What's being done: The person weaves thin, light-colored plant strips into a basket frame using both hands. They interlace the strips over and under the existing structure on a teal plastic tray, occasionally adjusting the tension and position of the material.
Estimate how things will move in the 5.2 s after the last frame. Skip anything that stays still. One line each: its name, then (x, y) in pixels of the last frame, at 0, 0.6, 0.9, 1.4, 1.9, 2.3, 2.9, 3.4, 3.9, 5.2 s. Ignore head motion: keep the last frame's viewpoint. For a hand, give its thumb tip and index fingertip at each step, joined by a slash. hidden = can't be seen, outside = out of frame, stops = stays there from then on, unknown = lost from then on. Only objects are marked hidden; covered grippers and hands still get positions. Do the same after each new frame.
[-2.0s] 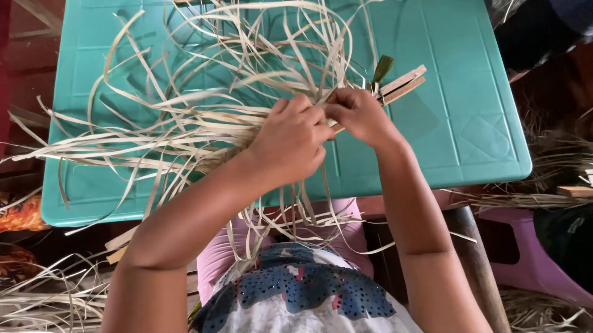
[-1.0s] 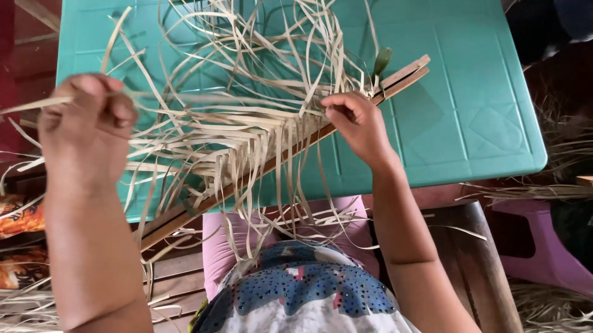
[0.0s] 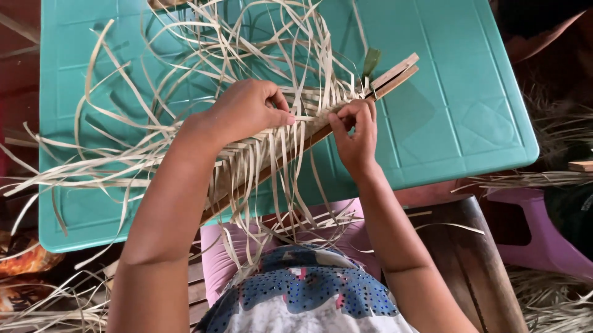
woven plant strips in a wooden clamp: (273, 144) (267, 146) stops
left hand: (287, 123)/(284, 118) (280, 119)/(279, 121) (280, 116)/(281, 121) (278, 111)/(257, 125) (278, 112)/(253, 120) (274, 109)/(252, 119) (283, 109)/(258, 116) (280, 112)/(266, 121) (278, 109)/(267, 120) (282, 106)/(272, 114)
right hand: (333, 113)/(341, 116) (331, 112)/(337, 111) (302, 107)/(302, 108) (295, 108)/(302, 109) (289, 94)/(292, 98) (282, 120)/(289, 119) (279, 140)/(271, 137) (291, 144)/(284, 141) (303, 105)/(298, 105) (294, 104)/(300, 100)

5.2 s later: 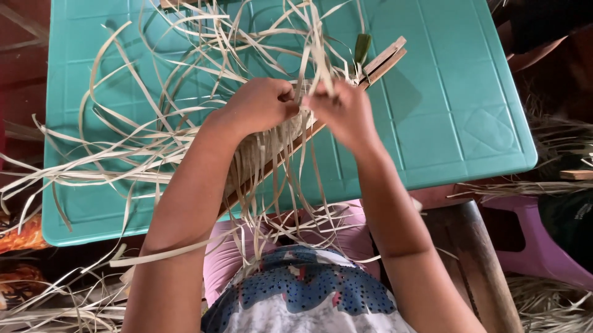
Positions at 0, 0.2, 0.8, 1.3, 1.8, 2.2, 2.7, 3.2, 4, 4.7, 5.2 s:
left hand: (294, 105)/(284, 112) (293, 105)/(282, 117) (294, 107)/(278, 114) (300, 113)/(289, 118) (304, 110)/(287, 116) (309, 112)/(289, 118) (313, 107)/(281, 111) (307, 102)/(283, 107) (306, 101)/(285, 110) (310, 113)/(305, 117) (314, 104)/(288, 111)
right hand: (307, 103)/(312, 99) (297, 130)/(307, 134) (311, 142)/(304, 136) (319, 68)/(309, 73) (319, 96)/(317, 93) (316, 82)/(321, 88) (302, 133)/(305, 135) (330, 124)/(333, 129) (324, 88)/(321, 94) (327, 86)/(342, 112) (332, 102)/(338, 118)

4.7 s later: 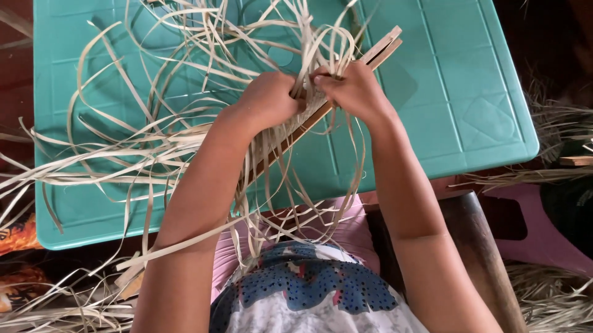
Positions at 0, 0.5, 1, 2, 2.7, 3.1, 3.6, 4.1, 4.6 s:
left hand: (302, 107)/(297, 112) (305, 98)/(279, 106) (302, 99)/(282, 109) (302, 101)/(284, 108) (302, 98)/(284, 111) (297, 83)/(276, 98) (277, 95)/(282, 97) (244, 23)/(260, 33) (301, 112)/(313, 110)
right hand: (318, 79)/(335, 106) (324, 96)/(331, 112) (425, 92)/(400, 85) (338, 194)/(310, 175) (265, 0)/outside (328, 74)/(316, 79) (313, 87)/(305, 88) (312, 95)/(308, 97) (312, 85)/(332, 96)

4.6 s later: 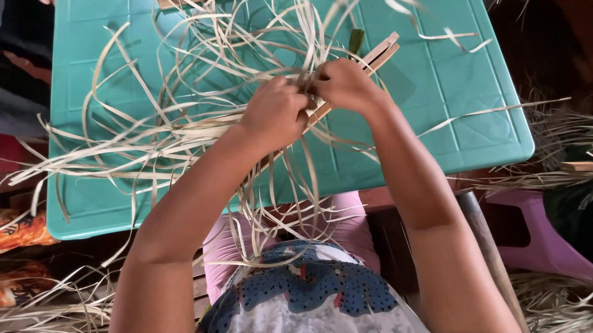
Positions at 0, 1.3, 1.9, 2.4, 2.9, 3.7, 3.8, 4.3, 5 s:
woven plant strips in a wooden clamp: (278, 131) (271, 133) (278, 129) (279, 123) (282, 120) (284, 120) (283, 120) (278, 121) (274, 122)
left hand: (301, 112)/(313, 110) (218, 87)/(215, 91) (293, 80)/(285, 44) (240, 57)/(238, 65) (290, 70)/(269, 94) (288, 105)/(282, 105) (284, 104)/(282, 109) (284, 96)/(281, 106) (283, 96)/(278, 106)
right hand: (311, 86)/(330, 97) (313, 90)/(309, 90) (305, 104)/(305, 97) (308, 103)/(304, 95) (311, 97)/(310, 91) (335, 96)/(340, 93) (335, 97)/(340, 92) (283, 135)/(291, 123) (295, 79)/(295, 77)

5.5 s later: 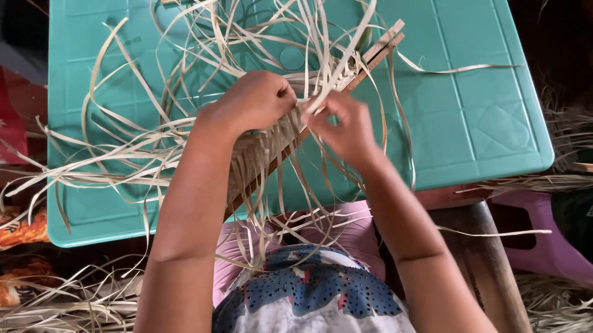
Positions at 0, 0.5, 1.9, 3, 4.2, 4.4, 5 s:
left hand: (285, 99)/(275, 116) (288, 98)/(273, 111) (286, 97)/(287, 107) (299, 96)/(283, 108) (303, 95)/(285, 106) (305, 91)/(288, 108) (311, 98)/(287, 107)
right hand: (304, 118)/(306, 112) (295, 123)/(297, 123) (314, 122)/(318, 128) (308, 93)/(336, 103) (324, 109)/(330, 106) (323, 71)/(335, 85) (315, 74)/(320, 87)

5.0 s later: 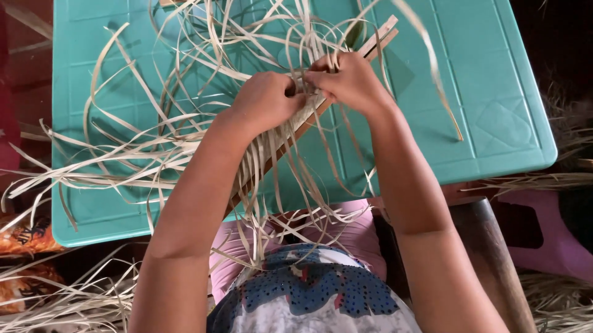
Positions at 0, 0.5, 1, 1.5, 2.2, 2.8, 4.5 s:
woven plant strips in a wooden clamp: (279, 131) (282, 131) (285, 127) (286, 126) (287, 124) (288, 125) (288, 118)
left hand: (306, 98)/(281, 108) (304, 91)/(284, 104) (305, 94)/(285, 95) (311, 92)/(292, 102) (311, 96)/(298, 102) (319, 95)/(297, 99) outside
right hand: (308, 75)/(314, 88) (304, 128)/(307, 124) (355, 99)/(359, 103) (323, 107)/(324, 108) (333, 79)/(332, 88) (321, 116)/(322, 119) (349, 194)/(334, 184)

